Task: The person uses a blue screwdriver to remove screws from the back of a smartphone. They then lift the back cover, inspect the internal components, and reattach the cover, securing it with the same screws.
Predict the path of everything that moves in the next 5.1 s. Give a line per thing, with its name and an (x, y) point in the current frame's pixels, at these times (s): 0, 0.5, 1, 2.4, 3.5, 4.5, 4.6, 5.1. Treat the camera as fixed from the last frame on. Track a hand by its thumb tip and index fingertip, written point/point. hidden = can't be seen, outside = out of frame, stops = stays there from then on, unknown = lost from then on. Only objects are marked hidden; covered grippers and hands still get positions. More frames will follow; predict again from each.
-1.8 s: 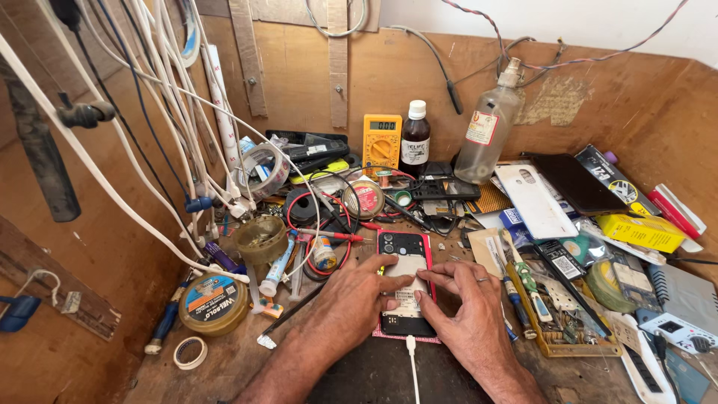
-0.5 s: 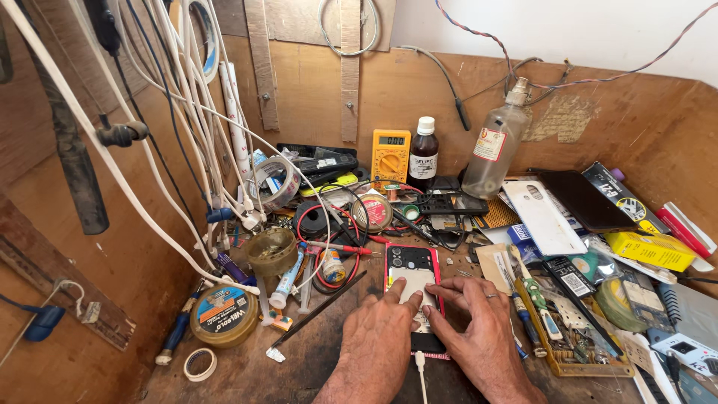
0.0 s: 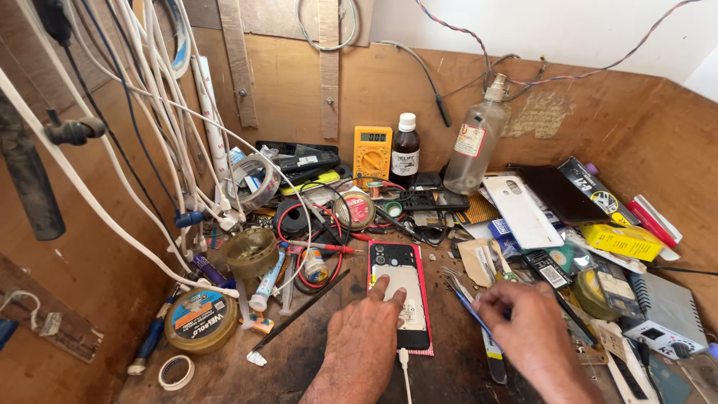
small blue screwdriver: (476, 315) (470, 308) (485, 273) (491, 305) (490, 308) (505, 294) (495, 274) (449, 269)
right hand: (478, 310)/(486, 308) (471, 317)/(486, 310) (496, 282)/(504, 298) (489, 302)/(490, 294) (473, 327)/(481, 292) (509, 280)/(490, 289) (482, 273)/(477, 283) (433, 282)/(452, 275)

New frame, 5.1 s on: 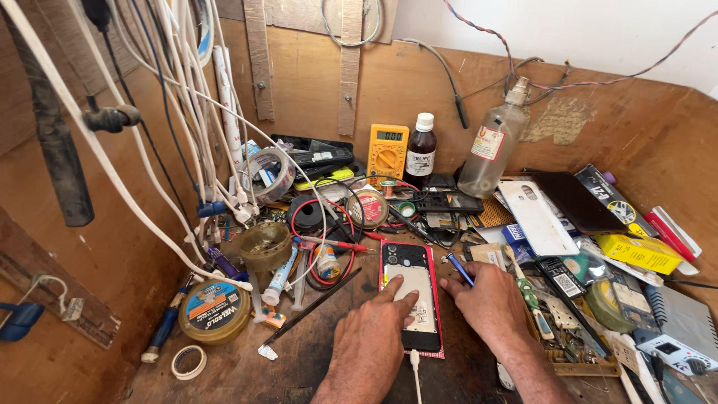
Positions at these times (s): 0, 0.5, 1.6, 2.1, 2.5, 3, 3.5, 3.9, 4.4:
small blue screwdriver: (462, 272) (461, 269) (387, 246) (387, 248) (387, 249) (387, 250) (384, 249) (386, 249) (399, 238)
left hand: (402, 323)/(417, 296) (405, 323)/(414, 297) (400, 322)/(407, 311) (396, 325)/(407, 308) (396, 326)/(409, 308) (396, 324)/(410, 309) (396, 323)/(409, 307) (396, 322)/(409, 307) (400, 318)/(410, 297)
right hand: (444, 285)/(463, 278) (450, 282)/(465, 284) (384, 259)/(381, 238) (381, 262)/(384, 251) (380, 263)/(384, 252) (380, 262)/(386, 248) (381, 260)/(389, 249) (382, 261)/(390, 250) (391, 248)/(394, 248)

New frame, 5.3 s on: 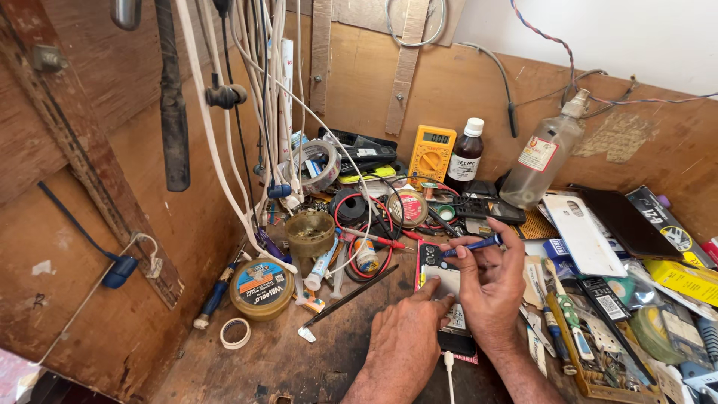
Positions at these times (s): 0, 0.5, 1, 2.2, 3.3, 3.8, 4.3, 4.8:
small blue screwdriver: (471, 246) (462, 251) (459, 252) (449, 230) stops
right hand: (461, 251)/(486, 223) (454, 255)/(477, 227) (452, 255)/(474, 227) (435, 239)/(449, 227) (433, 237)/(440, 219) (432, 241)/(446, 221) (430, 240)/(439, 217) (427, 236)/(446, 220)

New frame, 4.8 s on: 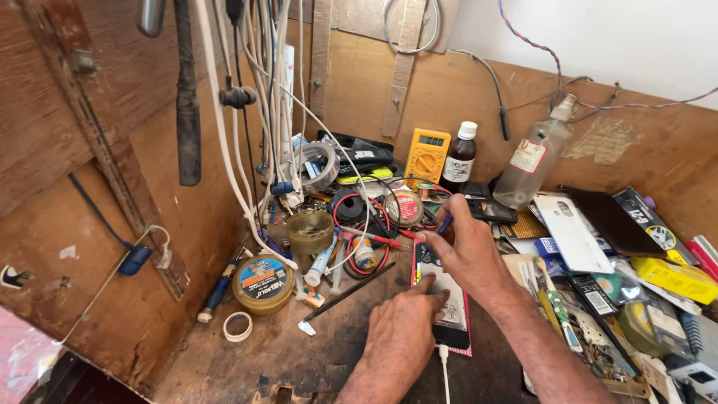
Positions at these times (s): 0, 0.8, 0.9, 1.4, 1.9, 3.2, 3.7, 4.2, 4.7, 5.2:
small blue screwdriver: (443, 228) (441, 227) (441, 227) (442, 227) (444, 228) (441, 226) (442, 226) (442, 231) (468, 236) (489, 310)
left hand: (432, 315)/(446, 298) (434, 316)/(447, 298) (434, 316)/(447, 299) (434, 314)/(447, 296) (435, 316)/(448, 297) (434, 316)/(448, 299) (437, 315)/(448, 298) (436, 317)/(448, 299) (437, 318)/(449, 299) (420, 318)/(411, 309)
right hand: (424, 233)/(443, 218) (428, 238)/(439, 220) (425, 233)/(443, 218) (425, 239)/(434, 217) (426, 235)/(446, 220) (427, 238)/(438, 218) (426, 236)/(441, 223) (427, 237)/(444, 222) (457, 228)/(481, 201) (460, 304)/(477, 315)

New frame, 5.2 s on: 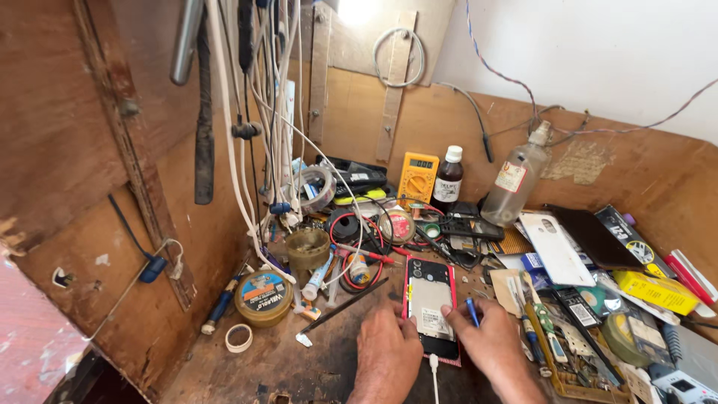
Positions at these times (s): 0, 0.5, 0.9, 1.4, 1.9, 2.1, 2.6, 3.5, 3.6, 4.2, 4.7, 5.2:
smartphone with exposed back: (431, 307) (428, 307) (429, 307) (435, 293) (445, 292) (449, 300) (459, 301) (462, 302) (461, 302) (445, 290) (438, 299) (437, 304)
small blue screwdriver: (473, 314) (469, 316) (471, 320) (478, 320) (485, 320) (493, 319) (504, 317) (512, 317) (511, 317) (478, 316) (484, 332) (480, 339)
left hand: (408, 322)/(401, 315) (419, 328)/(401, 321) (426, 330)/(406, 320) (449, 328)/(429, 299) (463, 349)/(459, 312) (474, 364)/(450, 317) (474, 368)/(431, 319) (455, 365)/(435, 328) (454, 364)/(436, 326) (439, 297)/(446, 304) (429, 306)/(422, 298) (425, 311)/(412, 292)
right hand: (447, 309)/(463, 320) (436, 320)/(461, 323) (439, 319)/(458, 327) (471, 290)/(450, 324) (450, 310)/(466, 339) (462, 309)/(466, 326) (480, 307)/(483, 330) (484, 310)/(485, 320) (483, 309)/(484, 319) (454, 305)/(467, 318) (465, 321)/(470, 338) (458, 333)/(463, 330)

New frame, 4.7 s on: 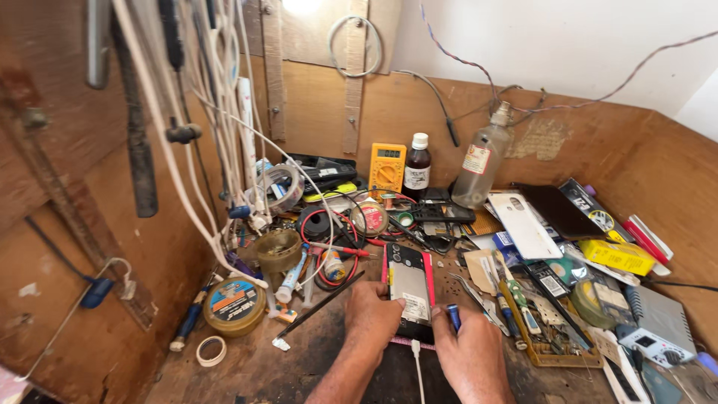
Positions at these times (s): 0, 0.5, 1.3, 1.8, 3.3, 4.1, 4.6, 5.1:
small blue screwdriver: (455, 320) (453, 326) (456, 318) (466, 319) (467, 301) (453, 298) (467, 284) (456, 278)
left hand: (402, 300)/(394, 293) (398, 305)/(384, 288) (387, 314)/(382, 256) (392, 337)/(418, 307) (411, 315)/(423, 283) (409, 314)/(423, 278) stops
right hand: (437, 311)/(443, 327) (431, 324)/(437, 320) (424, 325)/(431, 319) (435, 320)/(435, 320) (443, 300)/(441, 299) (439, 295)/(438, 287) (450, 288)/(457, 285) (444, 290)/(456, 293)

